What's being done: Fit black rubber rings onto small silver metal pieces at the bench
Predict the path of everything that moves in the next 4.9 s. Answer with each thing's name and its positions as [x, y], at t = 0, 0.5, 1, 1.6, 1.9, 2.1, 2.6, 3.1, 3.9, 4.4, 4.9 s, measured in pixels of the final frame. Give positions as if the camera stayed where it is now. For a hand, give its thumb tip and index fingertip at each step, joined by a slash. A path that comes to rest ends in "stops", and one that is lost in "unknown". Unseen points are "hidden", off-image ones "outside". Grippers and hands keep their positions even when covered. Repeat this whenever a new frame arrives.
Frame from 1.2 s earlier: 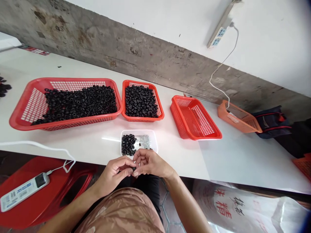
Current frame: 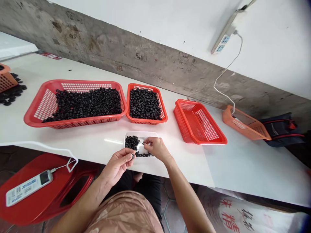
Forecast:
black rubber ring: [133, 156] [133, 157] [137, 155] [139, 156] [139, 156] [139, 156] [139, 154] [138, 150] [138, 152] [139, 153] [141, 157]
black rubber ring: [144, 144] [145, 150] [139, 152] [140, 153] [142, 152] [144, 153] [142, 153] [141, 154] hidden hidden hidden
left hand: [133, 156]/[134, 153] [133, 154]/[134, 152] [137, 154]/[138, 153] [140, 155]/[140, 155] [140, 156]/[139, 152] [139, 156]/[139, 152] [139, 156]/[139, 153] [139, 151]/[138, 149] [140, 150]/[141, 151] [139, 155]/[139, 163] [140, 153]/[140, 165]
right hand: [147, 145]/[143, 144] [145, 152]/[144, 150] [142, 154]/[137, 151] [142, 155]/[135, 153] [145, 154]/[141, 152] [147, 156]/[144, 154] [144, 156]/[140, 154] [139, 154]/[137, 146] [136, 152]/[136, 147] [136, 157]/[136, 153] [139, 160]/[136, 157]

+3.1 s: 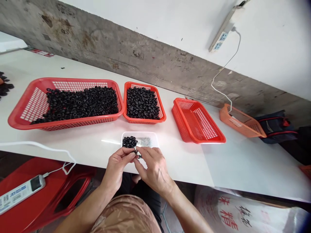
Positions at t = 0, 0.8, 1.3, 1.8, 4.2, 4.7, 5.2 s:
black rubber ring: [136, 151] [136, 154] [136, 156] [139, 159] hidden hidden hidden
left hand: [136, 153]/[135, 151] [138, 152]/[139, 153] [137, 157]/[137, 166] [138, 156]/[138, 168] [113, 143]/[116, 144] [114, 144]/[117, 144] [114, 144]/[115, 142]
right hand: [137, 156]/[135, 148] [133, 155]/[133, 148] [133, 160]/[134, 155] [137, 163]/[134, 160] unknown

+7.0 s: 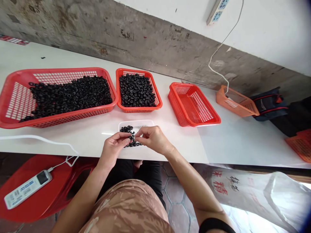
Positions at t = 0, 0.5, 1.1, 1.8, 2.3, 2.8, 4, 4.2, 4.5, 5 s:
black rubber ring: [131, 138] [134, 146] [128, 144] [132, 143] [134, 142] [133, 142] [134, 144] [134, 145] [134, 147] [134, 149]
left hand: [131, 138]/[131, 135] [136, 148]/[136, 143] [128, 142]/[129, 139] [132, 142]/[133, 146] [135, 142]/[137, 145] [132, 142]/[132, 137] [133, 143]/[134, 138] [134, 143]/[136, 144] [134, 145]/[134, 147] [134, 148]/[136, 146]
right hand: [135, 139]/[135, 139] [134, 152]/[134, 138] [141, 136]/[139, 136] [135, 144]/[127, 139] [137, 143]/[130, 141] [137, 141]/[129, 139] [133, 146]/[131, 137] [132, 146]/[131, 137] [129, 147]/[129, 139] [132, 147]/[133, 145]

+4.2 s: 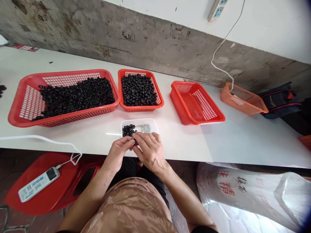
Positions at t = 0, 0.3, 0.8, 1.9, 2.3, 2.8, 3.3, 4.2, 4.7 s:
black rubber ring: [136, 142] [135, 144] [136, 146] [138, 147] [139, 149] [139, 146] [139, 143] [172, 143] hidden
left hand: [135, 140]/[137, 142] [135, 142]/[135, 144] [135, 145]/[138, 143] [138, 144]/[139, 150] [142, 149]/[142, 147] [141, 144]/[140, 148] [139, 145]/[140, 149] [130, 138]/[132, 135] [131, 140]/[133, 138]
right hand: [133, 143]/[132, 135] [130, 144]/[131, 136] [133, 144]/[135, 142] [135, 149]/[134, 142] [136, 149]/[135, 143] [135, 148]/[136, 139] [137, 145]/[135, 137] [161, 146]/[164, 130] [155, 63]/[150, 67]

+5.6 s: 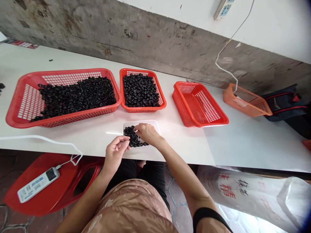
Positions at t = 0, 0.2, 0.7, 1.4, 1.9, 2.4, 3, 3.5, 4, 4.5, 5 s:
black rubber ring: hidden hidden hidden hidden hidden [132, 142] [126, 142] [128, 141] [133, 138] [138, 135] [136, 138]
left hand: [129, 141]/[129, 139] [129, 141]/[130, 139] [129, 141]/[129, 139] [129, 142]/[130, 140] [129, 141]/[130, 138] [130, 143]/[130, 140] [128, 144]/[129, 137] [129, 143]/[130, 136] [134, 139]/[138, 136] [135, 135]/[136, 139] [138, 139]/[139, 133]
right hand: [137, 132]/[134, 131] [140, 130]/[138, 129] [138, 128]/[138, 128] [138, 130]/[139, 128] [137, 130]/[137, 131] [132, 136]/[131, 140] [140, 133]/[140, 134] [138, 133]/[139, 137] [137, 135]/[140, 141] [140, 135]/[139, 137] [146, 135]/[143, 135]

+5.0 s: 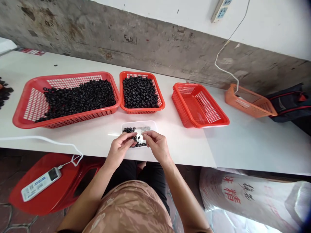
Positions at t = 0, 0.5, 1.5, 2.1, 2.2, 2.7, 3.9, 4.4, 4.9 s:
black rubber ring: [134, 138] [134, 148] hidden [129, 143] [129, 143] [134, 147] [134, 146] [136, 143] [135, 143]
left hand: [135, 139]/[137, 133] [134, 150]/[135, 140] [127, 147]/[128, 147] [130, 144]/[132, 146] [131, 145]/[133, 147] [135, 146]/[137, 151] [135, 149]/[135, 140] [136, 145]/[131, 138] [136, 144]/[138, 144]
right hand: [144, 135]/[141, 135] [136, 147]/[136, 148] [138, 131]/[137, 131] [130, 144]/[127, 142] [131, 145]/[127, 142] [135, 147]/[130, 145] [138, 146]/[136, 147] [136, 146]/[135, 137] [137, 147]/[133, 139]

